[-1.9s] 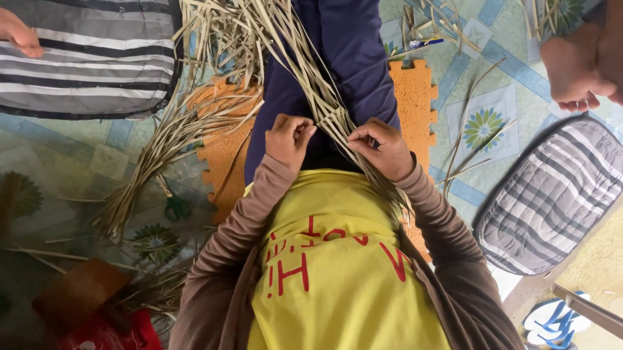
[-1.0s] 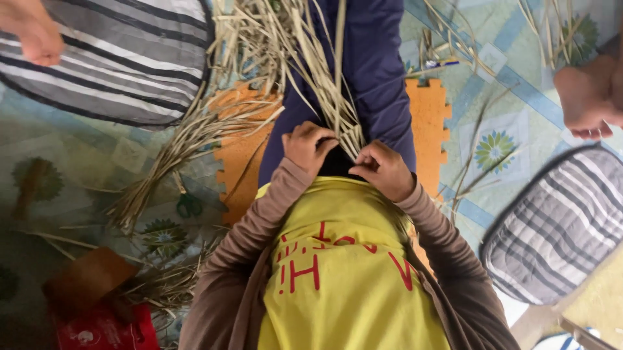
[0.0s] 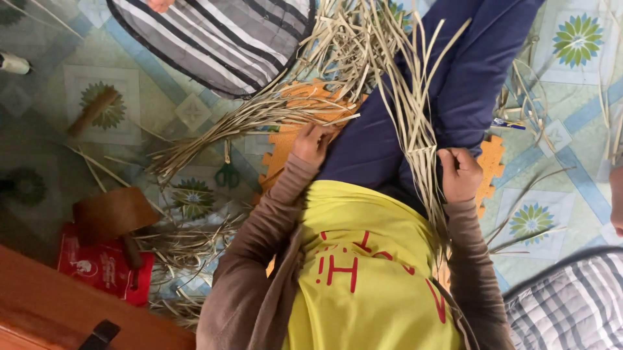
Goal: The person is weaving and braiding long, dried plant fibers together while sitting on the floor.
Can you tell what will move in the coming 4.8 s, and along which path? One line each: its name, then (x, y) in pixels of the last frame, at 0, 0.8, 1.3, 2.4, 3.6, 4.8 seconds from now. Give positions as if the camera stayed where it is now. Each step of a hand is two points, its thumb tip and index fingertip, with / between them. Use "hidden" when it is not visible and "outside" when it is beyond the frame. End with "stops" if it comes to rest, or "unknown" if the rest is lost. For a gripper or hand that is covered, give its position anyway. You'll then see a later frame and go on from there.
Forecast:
partly woven bundle of dried fibers: (421, 156) (426, 150) (425, 148) stops
bunch of loose dried fiber strips: (234, 123) (234, 123) (234, 123) (234, 118) (243, 112) (240, 112)
left hand: (332, 134)/(332, 132) (304, 81)/(299, 75) (297, 82)/(300, 80) (285, 86)/(283, 89) (325, 83)/(322, 87) (328, 76)/(329, 64)
right hand: (445, 149)/(442, 153) (454, 144)/(450, 148) (453, 142)/(449, 147) (450, 138)/(447, 144) (449, 134)/(446, 141) (459, 137)/(453, 140)

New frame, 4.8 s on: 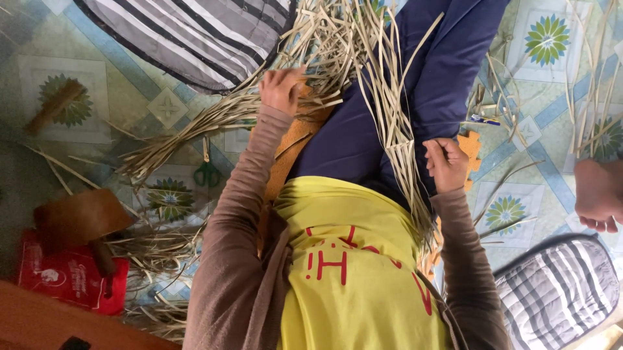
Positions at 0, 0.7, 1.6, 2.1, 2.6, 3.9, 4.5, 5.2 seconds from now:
left hand: (305, 81)/(306, 68) (281, 112)/(281, 112) (283, 103)/(279, 100) (286, 97)/(277, 104) (288, 101)/(280, 103) (277, 102)/(276, 98) (296, 107)/(294, 113) (221, 130)/(203, 113)
right hand: (432, 142)/(427, 144) (432, 139)/(427, 140) (432, 139)/(428, 140) (432, 139)/(428, 141) (436, 137)/(431, 139) (318, 106)/(312, 108) (301, 112)/(309, 108) (304, 100)/(309, 100)

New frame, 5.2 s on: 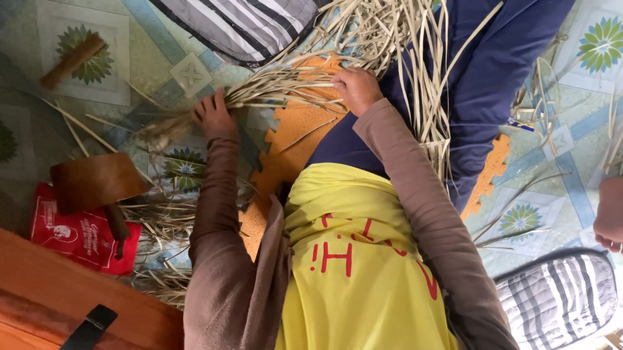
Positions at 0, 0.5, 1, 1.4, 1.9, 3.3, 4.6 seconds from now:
bunch of loose dried fiber strips: (232, 97) (234, 97) (233, 116) (233, 89) (230, 102) (379, 182) (379, 182)
single long dried fiber strip: hidden hidden hidden hidden hidden (288, 87) (412, 105)
left hand: (237, 106)/(220, 86) (247, 121)/(224, 97) (238, 120)/(222, 131) (239, 86)/(235, 78) (276, 95)/(256, 65) (323, 104)/(325, 103) (284, 79)/(290, 76)
right hand: (330, 82)/(334, 83) (341, 77)/(341, 77) (353, 60)/(357, 48) (362, 57)/(365, 46) (360, 62)/(358, 56) (327, 85)/(332, 85) (545, 138)/(541, 144)

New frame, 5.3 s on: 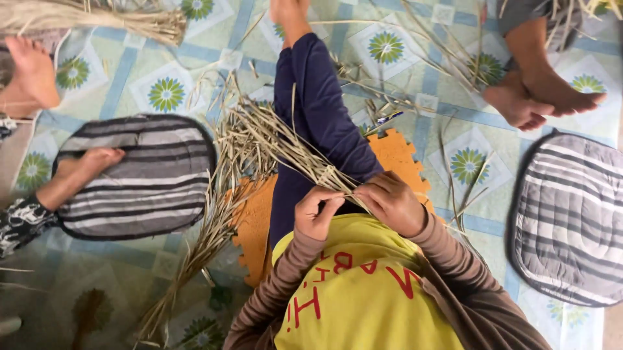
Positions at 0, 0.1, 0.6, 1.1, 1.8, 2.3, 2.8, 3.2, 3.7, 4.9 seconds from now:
single long dried fiber strip: (349, 195) (348, 190) (345, 190) (355, 186) (343, 178) (329, 165) (339, 188) (337, 175) (340, 157) (306, 186)
left hand: (342, 197)/(344, 193) (331, 193)/(333, 189) (332, 186)/(337, 197) (343, 190)/(328, 200) (308, 213)/(306, 233) (241, 210)/(245, 231) (319, 192)/(331, 203) (310, 194)/(311, 210) (234, 198)/(241, 202) (251, 204)/(247, 211)
right hand: (357, 192)/(356, 190) (364, 185)/(361, 184) (354, 187)/(348, 187) (342, 190)/(347, 189) (375, 141)/(378, 143) (443, 130)/(433, 123) (347, 184)/(334, 176) (359, 161)/(356, 157) (420, 133)/(412, 136) (366, 166)/(366, 174)

